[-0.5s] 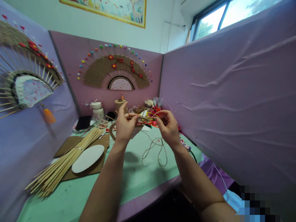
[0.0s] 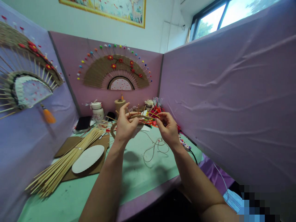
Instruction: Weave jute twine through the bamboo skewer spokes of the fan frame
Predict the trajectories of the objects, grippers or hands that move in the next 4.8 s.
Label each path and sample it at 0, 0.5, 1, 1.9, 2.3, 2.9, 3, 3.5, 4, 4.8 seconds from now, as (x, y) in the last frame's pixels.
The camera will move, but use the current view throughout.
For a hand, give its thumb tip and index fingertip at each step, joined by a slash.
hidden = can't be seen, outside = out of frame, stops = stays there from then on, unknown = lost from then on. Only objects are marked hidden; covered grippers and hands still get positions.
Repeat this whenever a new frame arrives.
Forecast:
unfinished bamboo skewer fan frame: (132, 120) (132, 120) (132, 120) (130, 124) (133, 124) (134, 121) (133, 122) (129, 121) (130, 121) (137, 124)
length of jute twine: (155, 147) (160, 145) (156, 148) (152, 152) (145, 154) (143, 154) (143, 155) stops
left hand: (139, 117)/(130, 104) (141, 117)/(131, 105) (140, 116)/(131, 107) (143, 120)/(140, 111) (148, 122)/(146, 108) (140, 129)/(138, 131) (137, 129)/(136, 130) (130, 129)/(130, 128) (129, 130)/(131, 129) (134, 131)/(137, 131)
right hand: (156, 119)/(157, 116) (159, 117)/(159, 113) (158, 122)/(159, 120) (148, 126)/(147, 130) (155, 121)/(154, 128) (154, 123)/(153, 129) (151, 125)/(151, 130) (150, 127)/(149, 131) (149, 128)/(148, 131) (149, 136)/(147, 131)

